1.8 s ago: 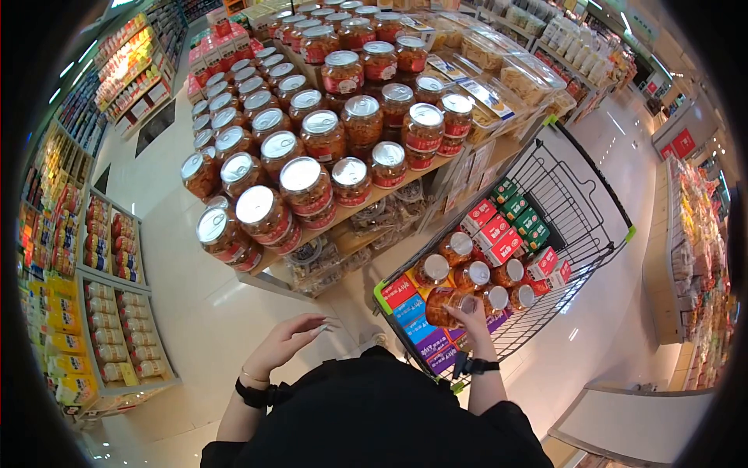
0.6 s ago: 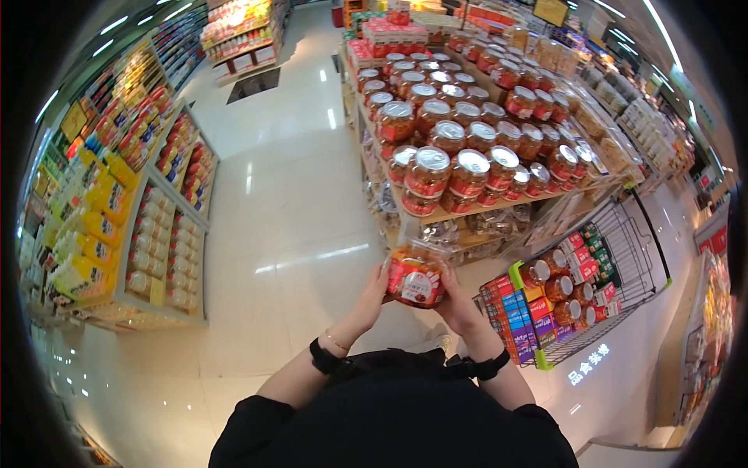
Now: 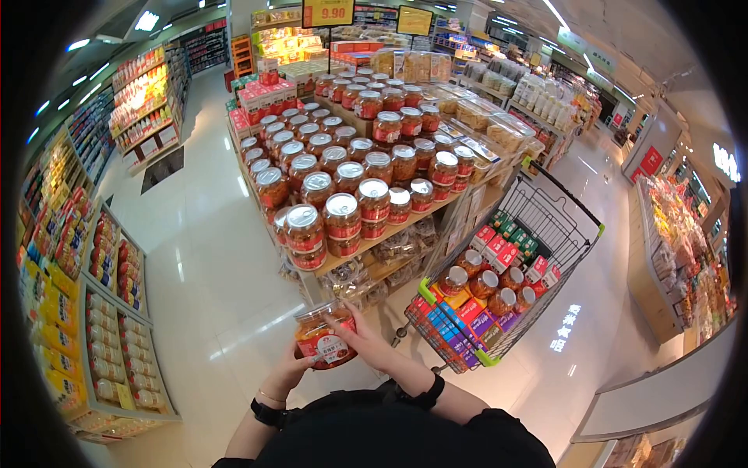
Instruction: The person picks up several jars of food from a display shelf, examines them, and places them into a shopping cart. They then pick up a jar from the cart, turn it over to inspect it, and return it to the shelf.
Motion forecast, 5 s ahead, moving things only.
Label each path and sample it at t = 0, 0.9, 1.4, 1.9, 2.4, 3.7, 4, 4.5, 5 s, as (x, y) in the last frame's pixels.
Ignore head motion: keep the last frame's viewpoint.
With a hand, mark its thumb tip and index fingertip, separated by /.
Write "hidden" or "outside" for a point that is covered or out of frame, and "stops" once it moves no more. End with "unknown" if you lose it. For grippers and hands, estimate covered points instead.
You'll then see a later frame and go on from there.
clear jar of pickles with red label and silver lid: (326, 336) (397, 271) (373, 286) (266, 325) (193, 320) (219, 167) (249, 160) (260, 167) (264, 168)
left hand: (314, 355)/(316, 326) (375, 265)/(386, 269) (346, 282)/(362, 287) (235, 322)/(251, 323) (178, 325)/(182, 320) (197, 186)/(209, 173) (205, 169)/(215, 166) (207, 166)/(217, 167) (215, 175)/(224, 177)
right hand: (334, 329)/(342, 298) (424, 247)/(411, 245) (385, 265)/(375, 257) (263, 313)/(258, 296) (185, 315)/(191, 296) (206, 171)/(219, 150) (235, 163)/(249, 141) (247, 168)/(261, 148) (250, 173)/(262, 150)

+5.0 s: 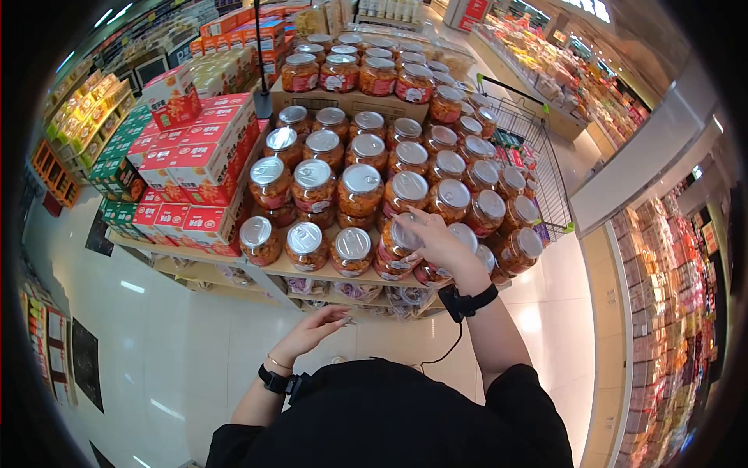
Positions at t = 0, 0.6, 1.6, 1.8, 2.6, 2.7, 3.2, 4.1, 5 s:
clear jar of pickles with red label and silver lid: (509, 198) (509, 198) (509, 198) (509, 198) (509, 198) (509, 198) (509, 196) (607, 209) (636, 288)
left hand: (341, 324)/(348, 310) (460, 336)/(468, 326) (591, 267)/(591, 262) (559, 232)/(556, 221) (527, 228)/(523, 222) (529, 226)/(526, 217) (550, 225)/(539, 222) (595, 272)/(583, 267) (647, 301)/(633, 288)
right hand: (413, 262)/(397, 218) (566, 342)/(578, 329) (600, 346)/(604, 340) (615, 311)/(619, 304) (560, 197)/(555, 186) (544, 199)/(539, 184) (511, 204)/(508, 184) (609, 213)/(611, 189) (645, 276)/(634, 276)

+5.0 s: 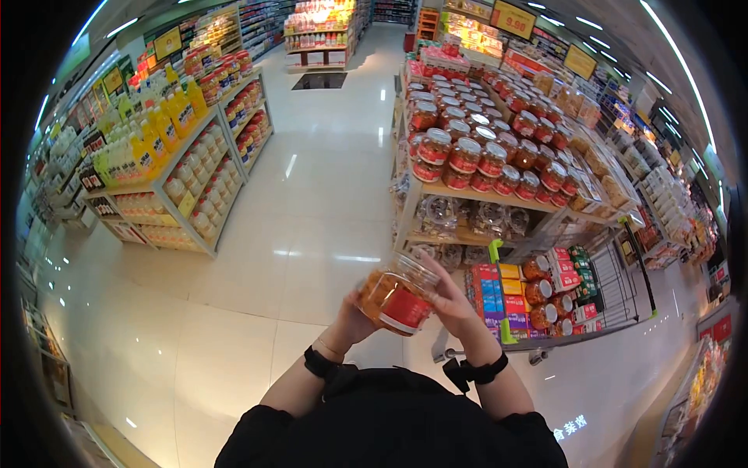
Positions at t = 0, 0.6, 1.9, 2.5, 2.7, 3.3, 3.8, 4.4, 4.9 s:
clear jar of pickles with red label and silver lid: (399, 296) (527, 389) (433, 270) (477, 199) (524, 170) (516, 166) stops
left hand: (359, 284)/(399, 272) (513, 389)/(531, 396) (409, 252)/(434, 257) (461, 178)/(459, 180) (464, 158)/(462, 157) (454, 159)/(453, 158) (466, 167)/(471, 166) (467, 202)/(471, 211) (471, 211)/(473, 220)
right hand: (426, 303)/(424, 255) (541, 428)/(564, 371) (459, 251)/(448, 237) (497, 182)/(496, 175) (527, 162)/(539, 153) (516, 161)/(526, 150) (518, 166)/(539, 150) (537, 278)/(546, 282) (554, 275)/(555, 278)

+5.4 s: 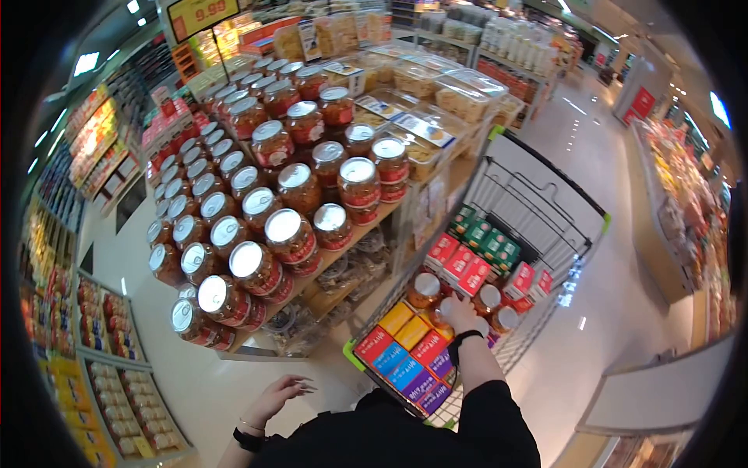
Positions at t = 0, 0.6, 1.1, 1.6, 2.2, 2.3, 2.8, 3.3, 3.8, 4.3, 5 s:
clear jar of pickles with red label and silver lid: (445, 311) (446, 312) (427, 353) outside outside outside outside outside outside (261, 452) (197, 395)
left hand: (299, 388)/(305, 379) (317, 395)/(318, 387) (285, 423)/(286, 406) outside/(254, 460) outside outside outside outside outside (229, 458)/(252, 435) (175, 404)/(197, 384)
right hand: (439, 319)/(454, 294) (434, 325)/(450, 297) (421, 384)/(429, 339) outside outside outside outside outside outside/(251, 457) (259, 458)/(246, 422) (191, 396)/(177, 360)

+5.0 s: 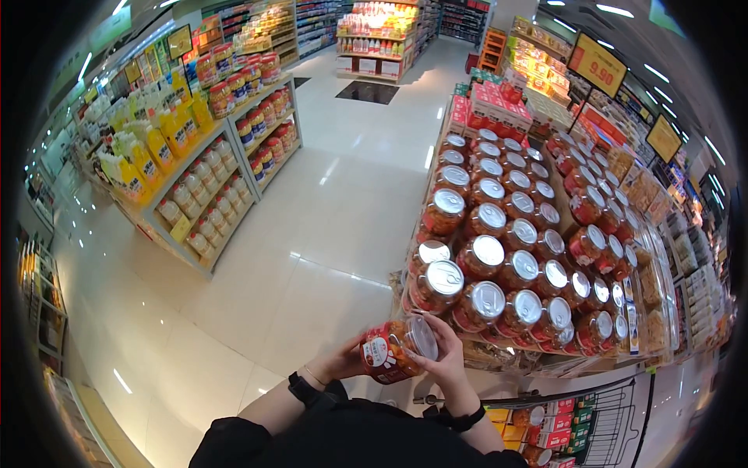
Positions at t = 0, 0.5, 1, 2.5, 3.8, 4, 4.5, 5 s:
clear jar of pickles with red label and silver lid: (397, 350) (297, 275) (282, 224) (449, 153) (457, 162) stops
left hand: (364, 332)/(394, 335) (269, 272)/(299, 272) (261, 223)/(283, 222) (385, 121)/(390, 133) (327, 249)/(319, 263) (273, 311)/(267, 321) (285, 428)/(275, 425) outside
right hand: (413, 358)/(424, 314) (300, 275)/(318, 248) (283, 210)/(301, 200) (436, 146)/(463, 141) (273, 287)/(278, 293) (222, 322)/(224, 331) (211, 372)/(211, 382) outside

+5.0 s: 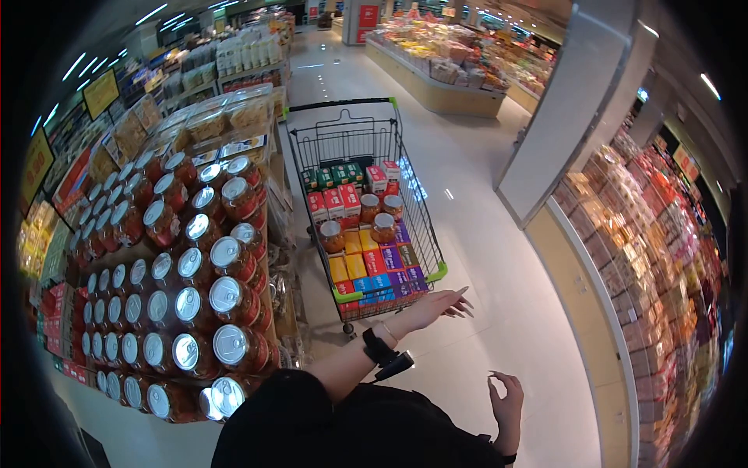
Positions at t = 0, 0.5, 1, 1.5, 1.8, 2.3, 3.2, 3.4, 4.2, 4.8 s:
clear jar of pickles with red label and silver lid: (332, 235) (332, 235) (330, 232) (330, 239) (346, 232) (346, 292) outside outside outside outside
left hand: (457, 296)/(466, 303) (336, 245)/(344, 244) (314, 297)/(308, 293) (325, 320)/(316, 318) (327, 307)/(317, 302) (346, 361)/(313, 334) outside outside unknown
right hand: (493, 384)/(498, 374) (402, 244)/(401, 229) (333, 237)/(329, 216) (325, 238)/(330, 222) (343, 230)/(343, 205) (353, 265)/(298, 250) outside outside outside unknown

